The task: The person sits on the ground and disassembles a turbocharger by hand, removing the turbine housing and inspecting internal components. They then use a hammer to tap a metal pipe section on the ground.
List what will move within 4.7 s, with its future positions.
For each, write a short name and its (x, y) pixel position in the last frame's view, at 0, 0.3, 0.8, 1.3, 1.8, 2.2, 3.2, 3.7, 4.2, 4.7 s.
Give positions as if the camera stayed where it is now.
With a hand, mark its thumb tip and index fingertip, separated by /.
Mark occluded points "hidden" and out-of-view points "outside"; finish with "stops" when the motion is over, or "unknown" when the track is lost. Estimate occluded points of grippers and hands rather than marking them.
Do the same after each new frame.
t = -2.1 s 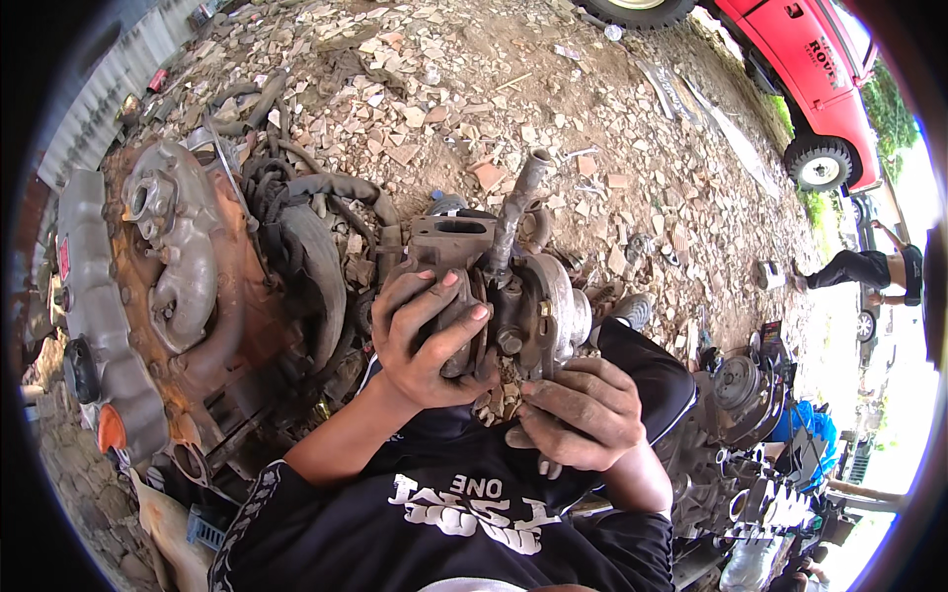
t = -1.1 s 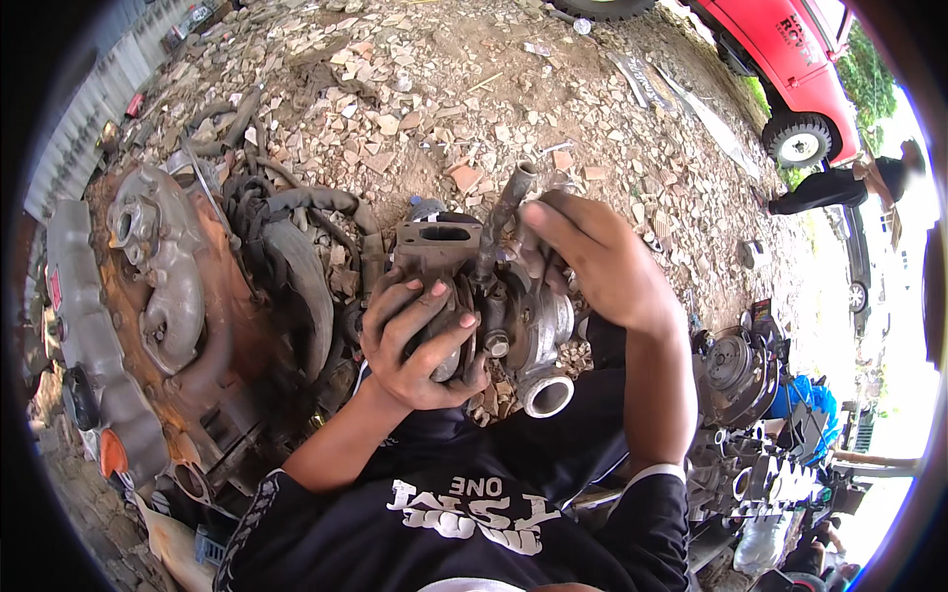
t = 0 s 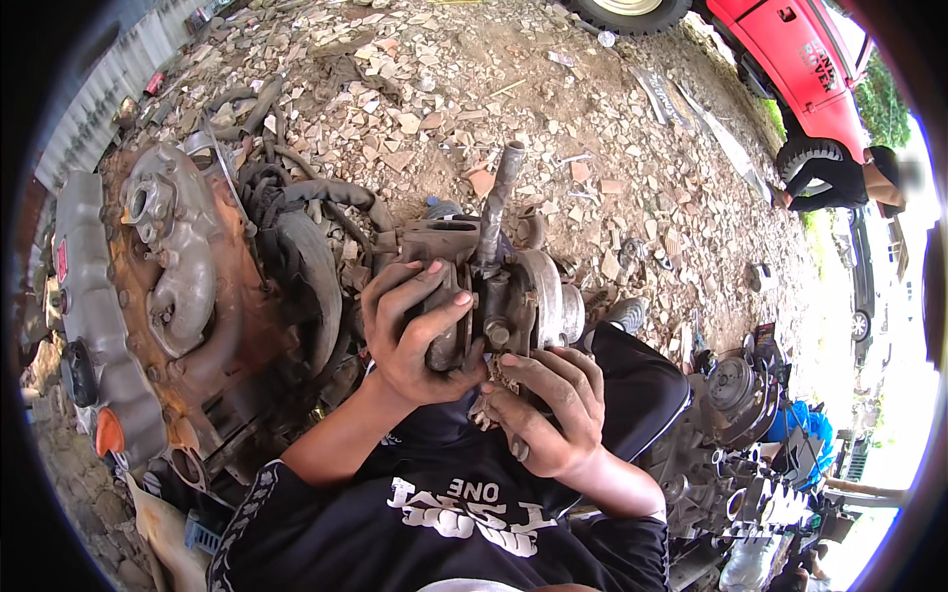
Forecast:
metal turbocharger: (489, 293) (492, 294) (508, 305) (493, 305) (502, 305) (505, 307) (485, 303) (486, 300) (485, 302) (495, 301)
open-ended steel wrench: (515, 382) (562, 386) (581, 257) (546, 387) (543, 381) (558, 390) (558, 420) (527, 391) (533, 389) (547, 374)
left hand: (479, 337)/(466, 297) (483, 338)/(477, 301) (501, 353)/(491, 322) (482, 346)/(473, 313) (496, 357)/(489, 323) (495, 358)/(490, 327) (475, 345)/(460, 309) (480, 346)/(469, 312) (479, 348)/(470, 315) (494, 347)/(485, 311)
right hand: (486, 404)/(491, 387) (528, 369)/(538, 356) (603, 202)/(577, 230) (519, 417)/(533, 402) (521, 401)/(516, 398) (553, 408)/(556, 408) (525, 446)/(549, 447) (505, 412)/(509, 410) (513, 408)/(516, 406) (536, 385)/(545, 380)

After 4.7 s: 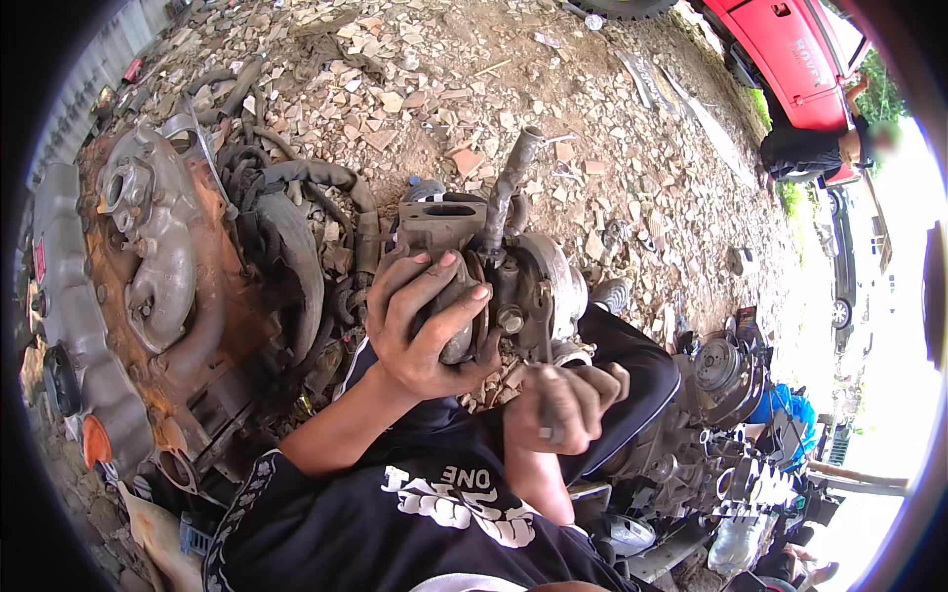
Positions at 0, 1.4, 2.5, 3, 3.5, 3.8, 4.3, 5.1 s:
open-ended steel wrench: (545, 355) (561, 368) (558, 366) (556, 367) (557, 364) (590, 331) (588, 274) (534, 360)
left hand: (489, 328)/(483, 291) (491, 339)/(487, 307) (505, 353)/(509, 323) (506, 350)/(511, 326) (497, 346)/(498, 320) (489, 340)/(493, 312) (481, 333)/(478, 303) (481, 335)/(484, 308)
right hand: (534, 366)/(544, 361) (535, 391)/(566, 391) (557, 377)/(557, 392) (552, 383)/(558, 385) (557, 380)/(569, 390) (612, 312)/(636, 302) (661, 206)/(628, 196) (489, 408)/(506, 401)

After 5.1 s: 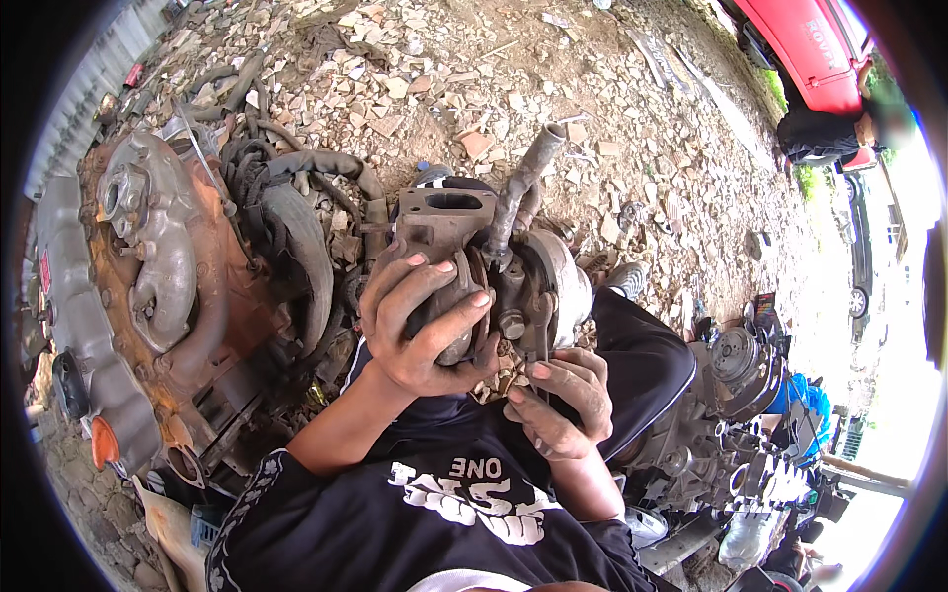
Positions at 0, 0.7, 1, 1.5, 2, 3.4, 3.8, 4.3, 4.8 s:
metal turbocharger: (495, 277) (488, 277) (483, 277) (508, 287) (530, 292) (543, 292) stops
open-ended steel wrench: (541, 355) (652, 383) hidden hidden hidden hidden hidden hidden hidden
small metal bolt: hidden hidden hidden hidden (528, 294) (548, 298) stops
left hand: (486, 328)/(486, 300) (482, 321)/(466, 285) (470, 316)/(444, 270) (485, 312)/(479, 265) (518, 304)/(506, 247) (543, 307)/(540, 283) (552, 316)/(550, 284) stops
right hand: (494, 404)/(510, 398) (732, 415)/(702, 393) (578, 380)/(587, 282) (536, 375)/(553, 268) (562, 374)/(560, 275) (581, 372)/(568, 278) (583, 374)/(568, 279) (592, 376)/(566, 277) (593, 375)/(569, 277)

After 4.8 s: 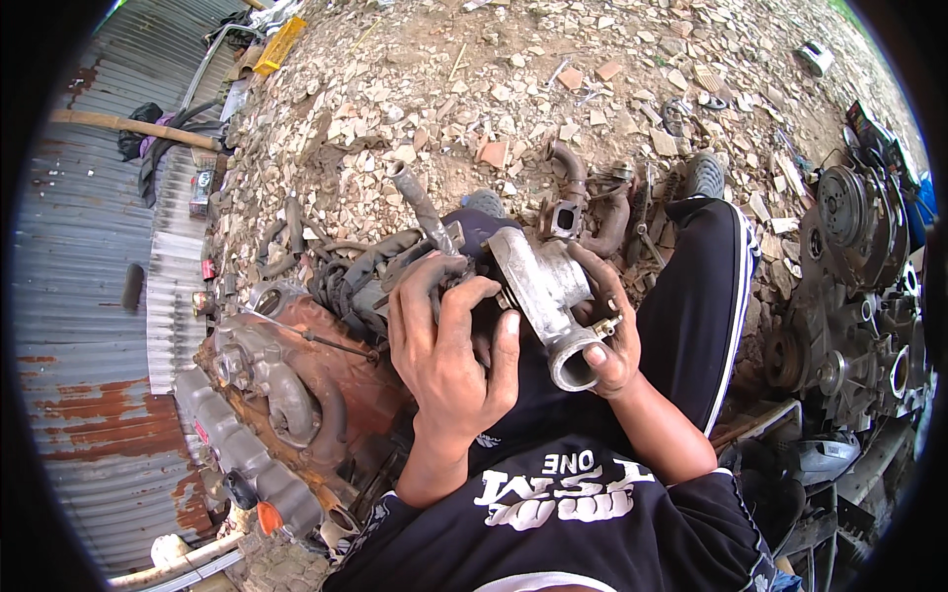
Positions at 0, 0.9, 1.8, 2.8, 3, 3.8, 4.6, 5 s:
metal turbocharger: (508, 290) (507, 290) (506, 290) (493, 294) stops
small metal bolt: (505, 297) (504, 297) (503, 297) (471, 309) (460, 308) (468, 310) (468, 309) (475, 303)
left hand: (510, 311)/(487, 284) (503, 310)/(484, 288) (505, 311)/(481, 284) (481, 317)/(464, 296) (470, 322)/(443, 289) (481, 318)/(460, 290) (486, 317)/(464, 289) (488, 314)/(467, 287)
right hand: (589, 350)/(570, 244) (589, 352)/(569, 244) (588, 351)/(568, 247) (554, 364)/(553, 262) (543, 368)/(543, 264) (555, 366)/(551, 262) (551, 364)/(552, 264) (555, 365)/(556, 257)

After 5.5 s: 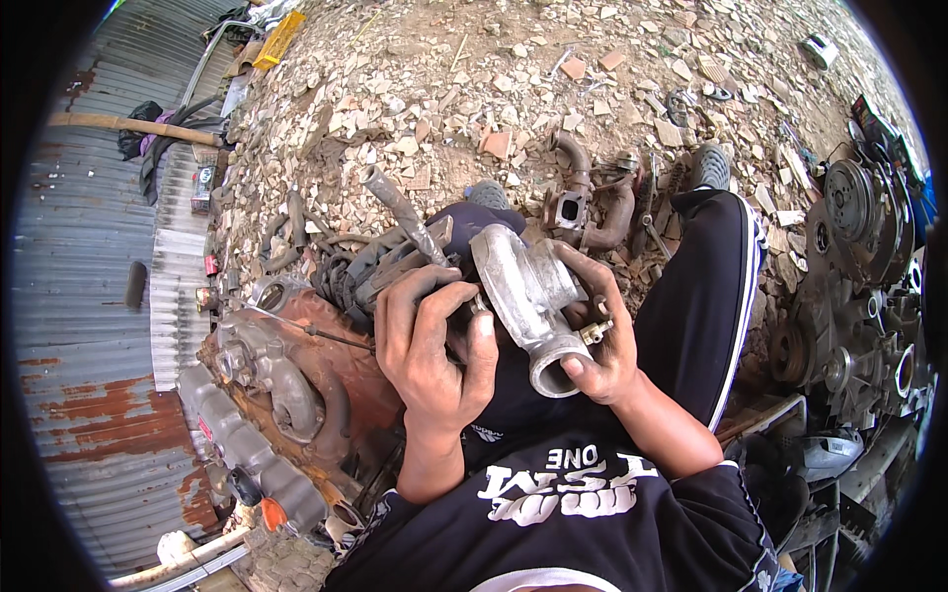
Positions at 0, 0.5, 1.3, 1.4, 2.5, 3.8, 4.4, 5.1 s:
left hand: (492, 315)/(469, 282) (486, 315)/(467, 286) (484, 313)/(470, 290) (484, 313)/(470, 289) (483, 315)/(466, 288) (494, 318)/(467, 292) (488, 308)/(472, 292) (461, 315)/(452, 294)

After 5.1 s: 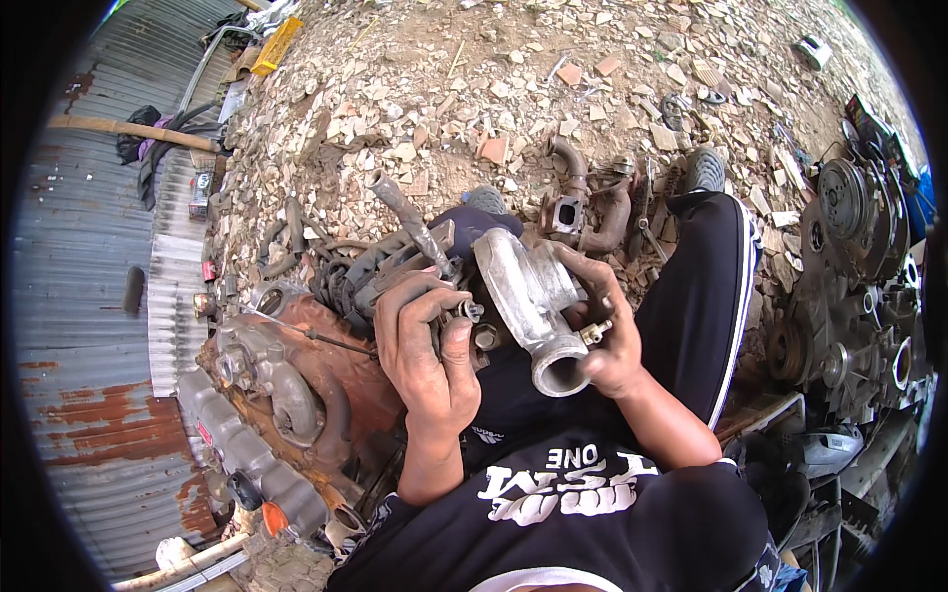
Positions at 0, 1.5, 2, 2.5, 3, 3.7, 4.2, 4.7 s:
metal turbocharger: (498, 292) (437, 317) (433, 317) (427, 321) (445, 312) (468, 306) (465, 306) (396, 266)
open-ended steel wrench: hidden (653, 174) (632, 287) (631, 266) (629, 258) (619, 271) (599, 295) (609, 311)
left hand: (463, 315)/(454, 295) (435, 318)/(410, 305) (384, 321)/(371, 315) (370, 322)/(363, 315) (391, 322)/(382, 310) (407, 321)/(383, 303) (380, 295)/(374, 271) (316, 299)/(279, 239)
right hand: (589, 351)/(559, 254) (622, 176)/(634, 159) (624, 298)/(639, 285) (625, 270)/(636, 262) (622, 262)/(632, 256) (579, 301)/(570, 249) (554, 290)/(546, 249) (525, 246)/(517, 150)

